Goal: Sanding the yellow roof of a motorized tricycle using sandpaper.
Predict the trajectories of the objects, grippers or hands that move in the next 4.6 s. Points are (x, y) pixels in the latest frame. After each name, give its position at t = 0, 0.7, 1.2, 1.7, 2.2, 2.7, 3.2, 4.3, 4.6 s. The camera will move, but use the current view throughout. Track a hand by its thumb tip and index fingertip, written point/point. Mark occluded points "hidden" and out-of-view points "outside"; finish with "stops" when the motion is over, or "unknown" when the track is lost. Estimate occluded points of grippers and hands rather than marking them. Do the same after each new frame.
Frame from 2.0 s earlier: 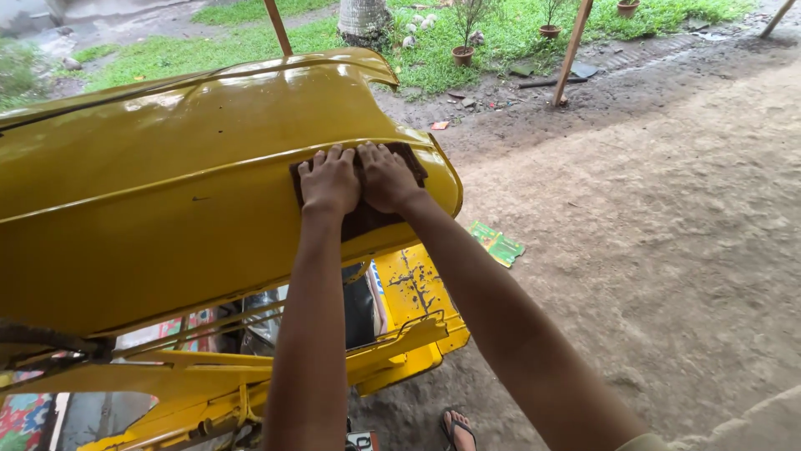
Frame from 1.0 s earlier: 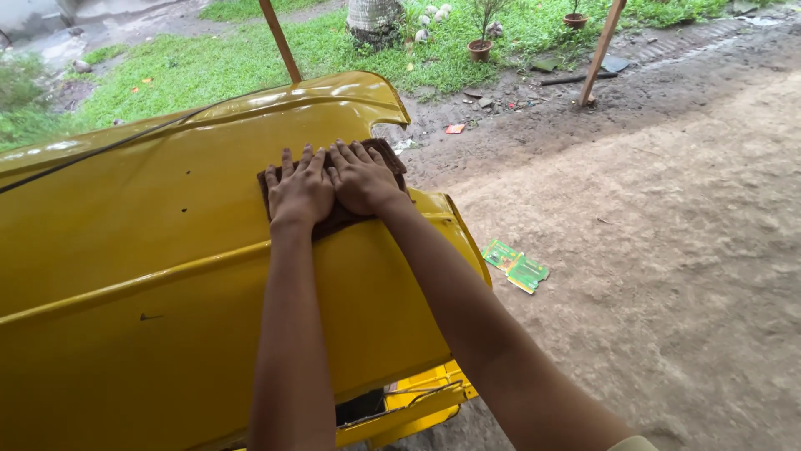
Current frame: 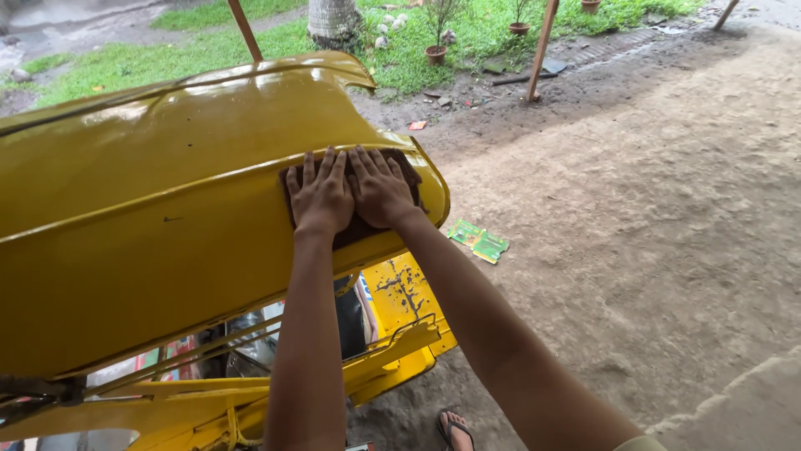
brown sanding cloth: (352, 195) (330, 122) (339, 144) (364, 204) (350, 163) (322, 129) (317, 130) (318, 125) (314, 114)
left hand: (345, 180)/(339, 151) (322, 103)/(319, 90) (333, 129)/(325, 110) (360, 193)/(351, 162) (345, 142)/(336, 124) (319, 112)/(306, 95) (255, 117)/(262, 108) (275, 99)/(269, 101) (269, 75)/(264, 73)
right hand: (348, 179)/(353, 149) (328, 108)/(329, 91) (338, 130)/(338, 111) (363, 191)/(366, 159) (348, 146)/(348, 123) (319, 117)/(315, 97) (310, 128)/(306, 111) (322, 127)/(305, 101) (337, 91)/(322, 82)

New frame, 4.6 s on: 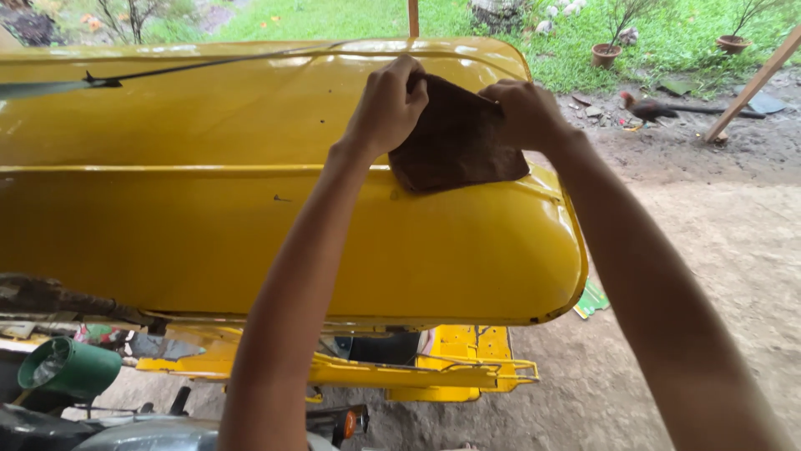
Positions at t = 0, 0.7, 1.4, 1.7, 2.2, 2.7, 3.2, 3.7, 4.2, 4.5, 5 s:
brown sanding cloth: (457, 135) (467, 165) (449, 127) (438, 105) (441, 126) (450, 257) (452, 256) (435, 134) (439, 144) (448, 202) (473, 276)
left hand: (424, 83)/(419, 78) (433, 148)/(429, 149) (437, 120)/(436, 100) (437, 92)/(434, 75) (442, 116)/(436, 91) (448, 252)/(443, 208) (448, 245)/(451, 210) (432, 120)/(428, 97) (434, 135)/(428, 107) (446, 193)/(442, 160) (467, 273)/(474, 228)
right hand: (494, 112)/(480, 97) (488, 170)/(473, 127) (450, 114)/(451, 120) (439, 85)/(440, 86) (445, 115)/(441, 92) (454, 247)/(456, 207) (460, 245)/(462, 204) (436, 119)/(438, 95) (440, 131)/(436, 103) (454, 189)/(456, 157) (477, 263)/(487, 219)

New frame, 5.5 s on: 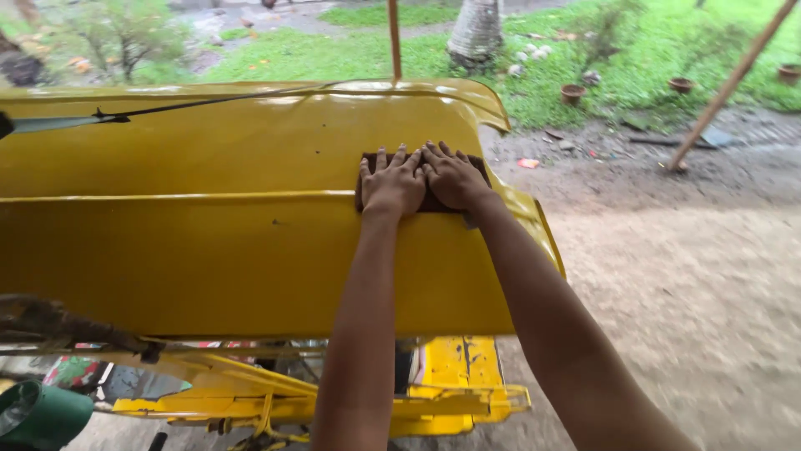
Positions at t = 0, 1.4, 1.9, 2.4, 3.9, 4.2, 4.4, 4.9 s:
brown sanding cloth: (423, 182) (391, 269) (383, 187) (386, 162) (438, 181) (432, 153) (429, 131) (429, 94)
left hand: (420, 170)/(416, 148) (382, 261)/(378, 233) (376, 173)/(365, 154) (377, 152)/(370, 132) (438, 169)/(424, 147) (435, 140)/(421, 122) (434, 117)/(416, 103) (430, 83)/(417, 69)
right hand: (424, 168)/(425, 148) (391, 272)/(390, 230) (379, 176)/(382, 154) (383, 151)/(384, 131) (440, 166)/(435, 147) (435, 139)/(431, 122) (430, 119)/(425, 103) (431, 80)/(423, 70)

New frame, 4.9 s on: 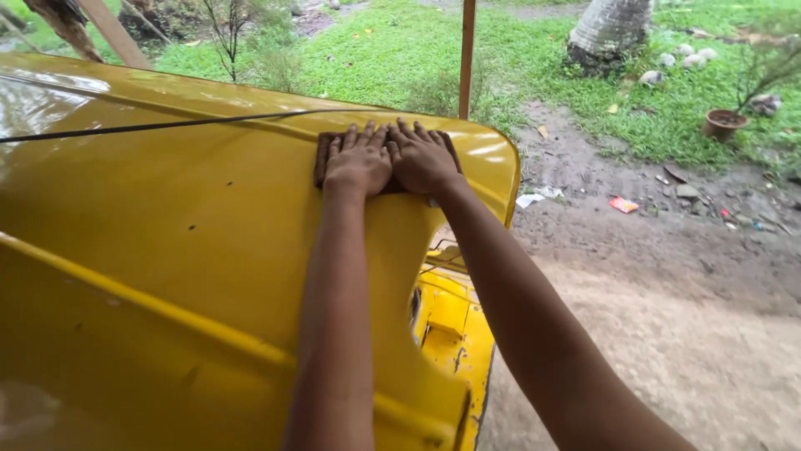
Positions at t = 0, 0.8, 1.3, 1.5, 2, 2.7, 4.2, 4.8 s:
brown sanding cloth: (388, 162) (448, 116) (429, 82) (409, 87) (352, 85) (283, 82) (60, 51) outside
left hand: (385, 150)/(381, 122) (456, 97)/(438, 89) (428, 83)/(416, 71) (405, 86)/(393, 69) (346, 74)/(329, 73) (274, 66)/(250, 63) (44, 40)/(21, 42) outside
right hand: (389, 146)/(392, 124) (456, 96)/(442, 95) (436, 74)/(430, 68) (412, 74)/(404, 68) (355, 74)/(334, 64) (281, 73)/(257, 63) (53, 37)/(31, 35) outside

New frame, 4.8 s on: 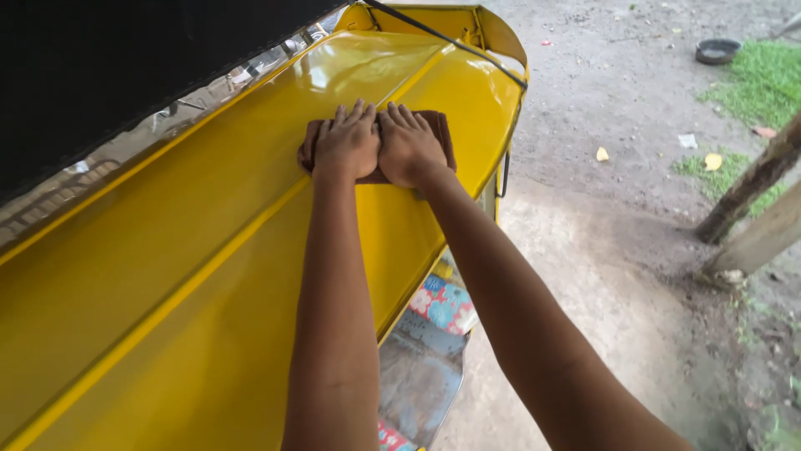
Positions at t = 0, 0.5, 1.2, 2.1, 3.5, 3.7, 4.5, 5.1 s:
brown sanding cloth: (378, 148) (417, 65) (439, 54) (516, 106) (465, 71) (500, 94) (468, 76) (432, 64)
left hand: (374, 125)/(370, 103) (411, 52)/(397, 28) (439, 40)/(417, 34) (511, 99)/(483, 80) (466, 59)/(435, 50) (498, 85)/(466, 70) (466, 65)/(441, 55) (430, 55)/(405, 50)
right hand: (381, 137)/(383, 108) (422, 52)/(413, 38) (441, 41)/(424, 35) (523, 96)/(500, 71) (468, 54)/(445, 39) (506, 80)/(481, 56) (474, 58)/(449, 43) (434, 47)/(414, 39)

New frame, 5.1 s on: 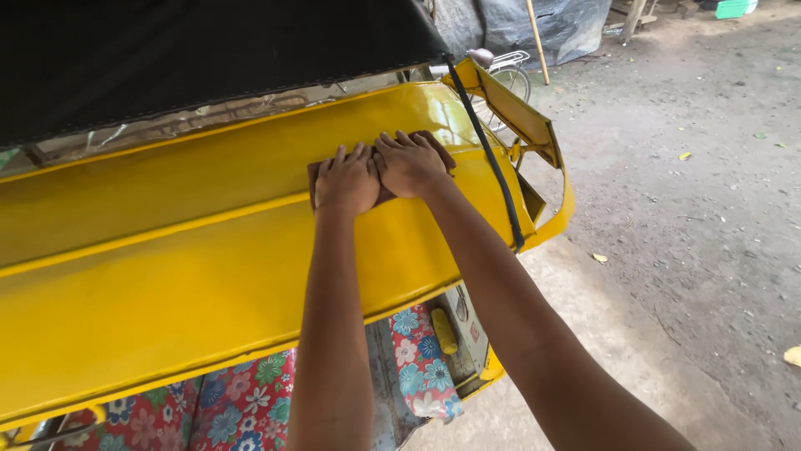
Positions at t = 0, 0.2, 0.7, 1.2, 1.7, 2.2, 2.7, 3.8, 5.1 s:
brown sanding cloth: (379, 170) (381, 201) (393, 265) (393, 182) (391, 172) (396, 261) (400, 229) (372, 243) (273, 213)
left hand: (371, 163)/(366, 145) (373, 194)/(368, 168) (388, 258)/(383, 222) (388, 170)/(380, 150) (384, 162)/(378, 146) (388, 259)/(380, 222) (391, 226)/(385, 194) (361, 240)/(355, 207) (257, 205)/(258, 179)
right hand: (376, 158)/(379, 139) (376, 193)/(381, 162) (392, 254)/(397, 215) (388, 169)/(391, 146) (388, 158)/(392, 139) (394, 256)/(397, 214) (397, 222)/(399, 185) (366, 236)/(371, 198) (256, 206)/(274, 179)

